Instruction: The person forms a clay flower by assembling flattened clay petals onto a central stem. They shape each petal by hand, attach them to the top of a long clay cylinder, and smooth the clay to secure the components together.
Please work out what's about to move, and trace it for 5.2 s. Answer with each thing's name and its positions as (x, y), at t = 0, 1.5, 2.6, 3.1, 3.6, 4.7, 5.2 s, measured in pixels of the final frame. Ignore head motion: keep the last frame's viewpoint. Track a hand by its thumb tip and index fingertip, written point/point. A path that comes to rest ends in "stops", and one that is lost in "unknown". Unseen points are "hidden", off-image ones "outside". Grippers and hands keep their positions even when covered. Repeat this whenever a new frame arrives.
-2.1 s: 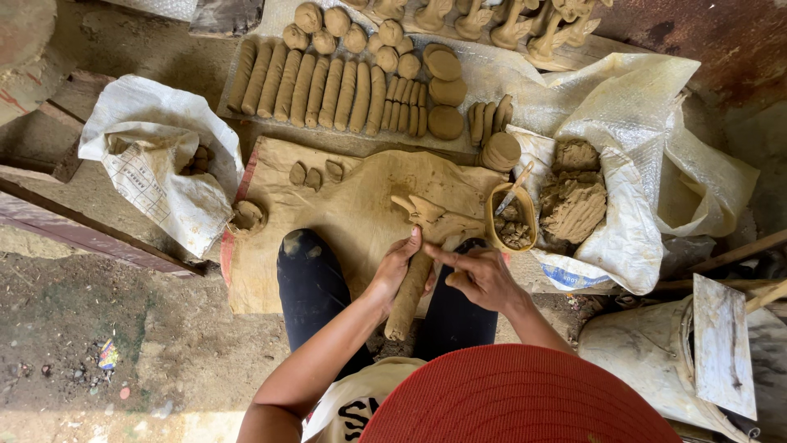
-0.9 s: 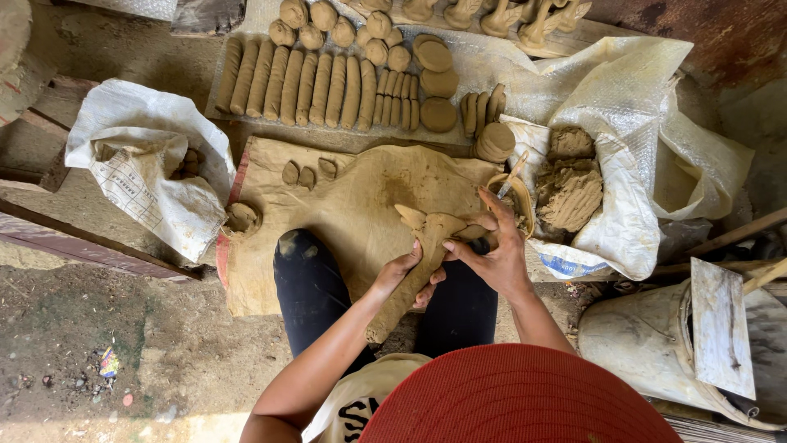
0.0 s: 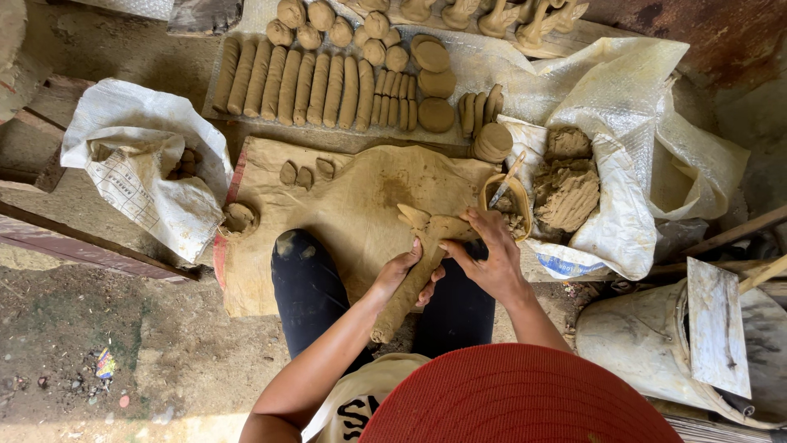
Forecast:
right hand: (441, 253)/(473, 217) (445, 270)/(447, 235) (453, 247)/(483, 205) (447, 244)/(461, 189) (440, 246)/(457, 190) (452, 249)/(471, 200) (441, 280)/(432, 253)

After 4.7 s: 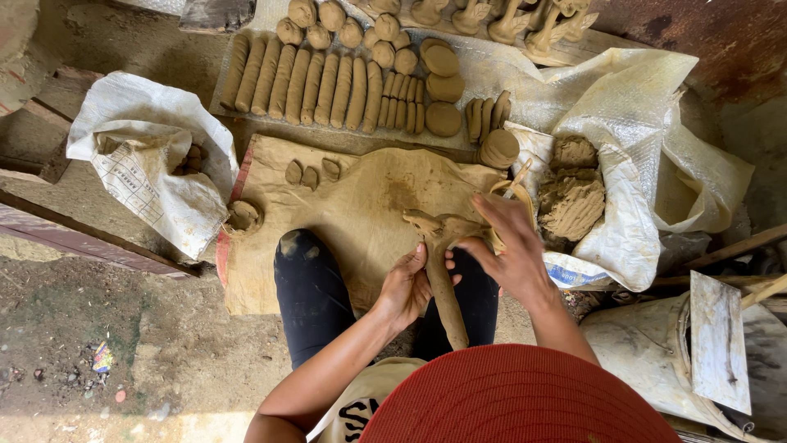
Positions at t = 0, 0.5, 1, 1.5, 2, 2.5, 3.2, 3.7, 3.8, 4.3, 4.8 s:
clay flower with long stem: (437, 258) (433, 263) (432, 263) (435, 263) (430, 263) (415, 250) (368, 256) (346, 256) (339, 256) (322, 294) (333, 282)
small rolled clay piece: hidden hidden hidden hidden hidden hidden hidden hidden (579, 210) (400, 206) (394, 220)
left hand: (418, 242)/(444, 247) (413, 238)/(440, 250) (418, 238)/(445, 248) (421, 238)/(447, 250) (413, 239)/(439, 251) (403, 231)/(422, 239) (361, 244)/(371, 237) (340, 243)/(351, 239) (332, 245)/(342, 240) (312, 280)/(324, 272) (322, 271)/(337, 264)
right hand: (457, 249)/(478, 201) (446, 281)/(438, 253) (472, 293)/(462, 256) (451, 285)/(445, 251) (450, 305)/(426, 282) (520, 240)/(519, 227) (570, 200)/(578, 178) (578, 199)/(582, 193) (566, 209)/(569, 204) (405, 209)/(408, 197) (390, 214)/(400, 213)

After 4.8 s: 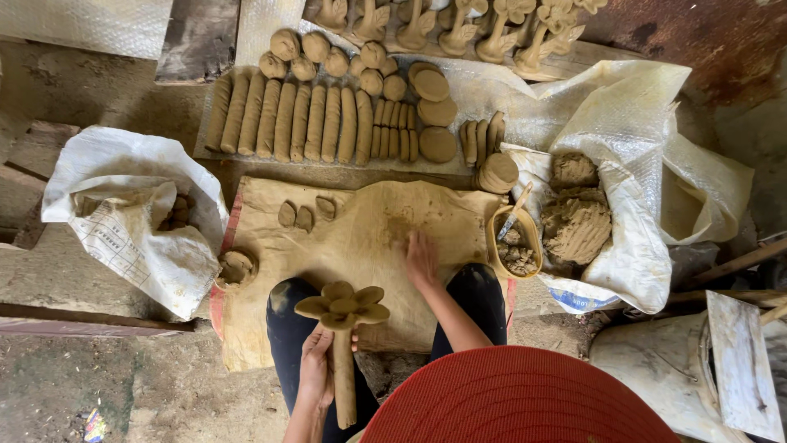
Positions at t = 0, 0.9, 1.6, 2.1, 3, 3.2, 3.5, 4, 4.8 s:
clay flower with long stem: (342, 336) (369, 306) (366, 283) (360, 280) (371, 280) (365, 281) (361, 287) (363, 270) (406, 257)
small rolled clay piece: (401, 247) hidden hidden hidden hidden (389, 224) (395, 236) (408, 244) (431, 257)
left hand: (330, 326)/(345, 315) (359, 289)/(374, 284) (355, 271)/(372, 269) (349, 268)/(369, 267) (359, 268)/(390, 262) (350, 268)/(388, 259) (346, 274)/(383, 271) (348, 263)/(362, 251) (383, 258)/(385, 234)
right hand: (396, 243)/(406, 239) (380, 265)/(396, 231) (398, 217)/(406, 187) (393, 194)/(407, 162) (381, 231)/(385, 204) (391, 242)/(391, 224) (396, 247)/(391, 228) (404, 247)/(403, 236) (433, 262)/(441, 248)

